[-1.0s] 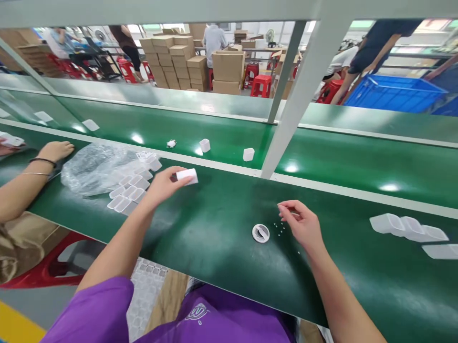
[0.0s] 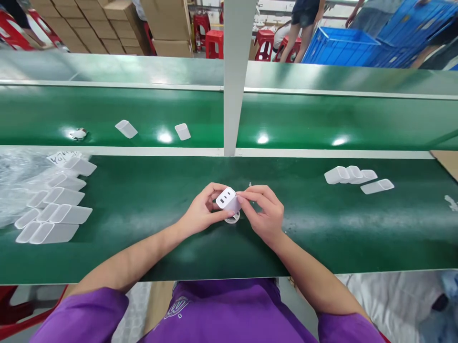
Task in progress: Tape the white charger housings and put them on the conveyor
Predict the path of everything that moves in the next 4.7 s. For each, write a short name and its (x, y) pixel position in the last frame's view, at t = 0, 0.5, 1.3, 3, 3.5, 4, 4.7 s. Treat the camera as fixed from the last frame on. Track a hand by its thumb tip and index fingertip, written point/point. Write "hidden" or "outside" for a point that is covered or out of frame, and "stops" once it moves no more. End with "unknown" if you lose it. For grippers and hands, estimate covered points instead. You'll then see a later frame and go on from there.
white charger housing: (228, 201) (226, 199) (221, 205) hidden hidden (175, 123) (152, 121)
left hand: (235, 213)/(229, 194) (235, 211)/(227, 192) (227, 197)/(231, 192) unknown
right hand: (242, 195)/(235, 195) (240, 200)/(229, 195) (229, 201)/(228, 195) (253, 180)/(248, 175) (251, 182)/(250, 176) (265, 181)/(258, 177) (256, 191)/(254, 194)

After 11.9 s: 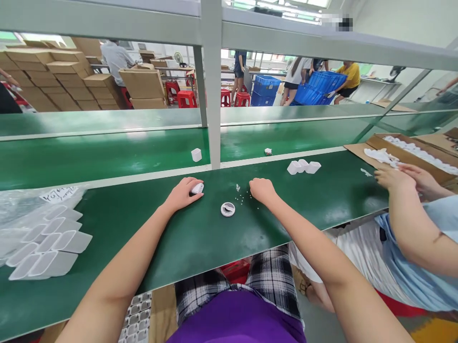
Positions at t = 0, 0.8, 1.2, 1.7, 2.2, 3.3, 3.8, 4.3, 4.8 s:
white charger housing: (197, 189) (192, 189) (190, 187) (201, 192) (210, 200) hidden hidden (217, 195) (212, 199)
left hand: (202, 194)/(201, 185) (198, 191)/(191, 187) (192, 190)/(193, 180) (205, 190)/(206, 183) (214, 199)/(215, 188) unknown
right hand: (248, 191)/(250, 190) (205, 195)/(203, 196) (209, 191)/(206, 196) (216, 184)/(212, 187) (217, 185)/(214, 189) unknown

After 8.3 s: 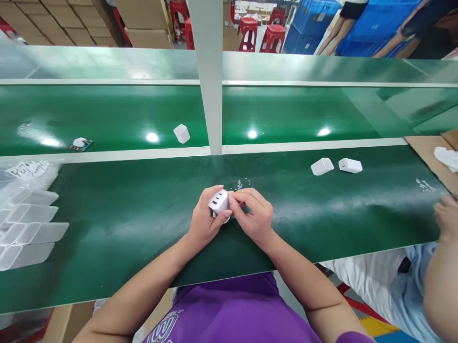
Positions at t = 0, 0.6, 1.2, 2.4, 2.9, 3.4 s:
white charger housing: (220, 202) (217, 200) (211, 206) (217, 204) (165, 135) hidden
left hand: (230, 210)/(221, 188) (215, 192)/(220, 185) (221, 199)/(219, 190) (220, 200)/(216, 186) (169, 142)/(161, 131) unknown
right hand: (233, 197)/(226, 199) (230, 193)/(225, 191) (223, 201)/(221, 196) (226, 194)/(221, 193) (253, 175)/(246, 172) (254, 183)/(248, 185)

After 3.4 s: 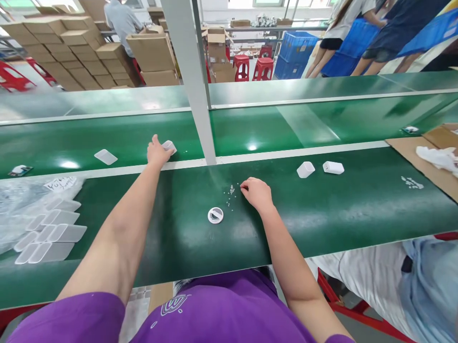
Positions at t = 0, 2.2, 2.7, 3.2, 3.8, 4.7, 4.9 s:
white charger housing: hidden hidden (213, 184) (214, 197) (217, 197) (214, 196) (213, 195)
right hand: (245, 188)/(240, 190) (227, 183)/(227, 185) (227, 183)/(226, 188) (224, 190)/(221, 194) (228, 191)/(223, 192) (225, 193)/(219, 191) (223, 196)/(216, 191)

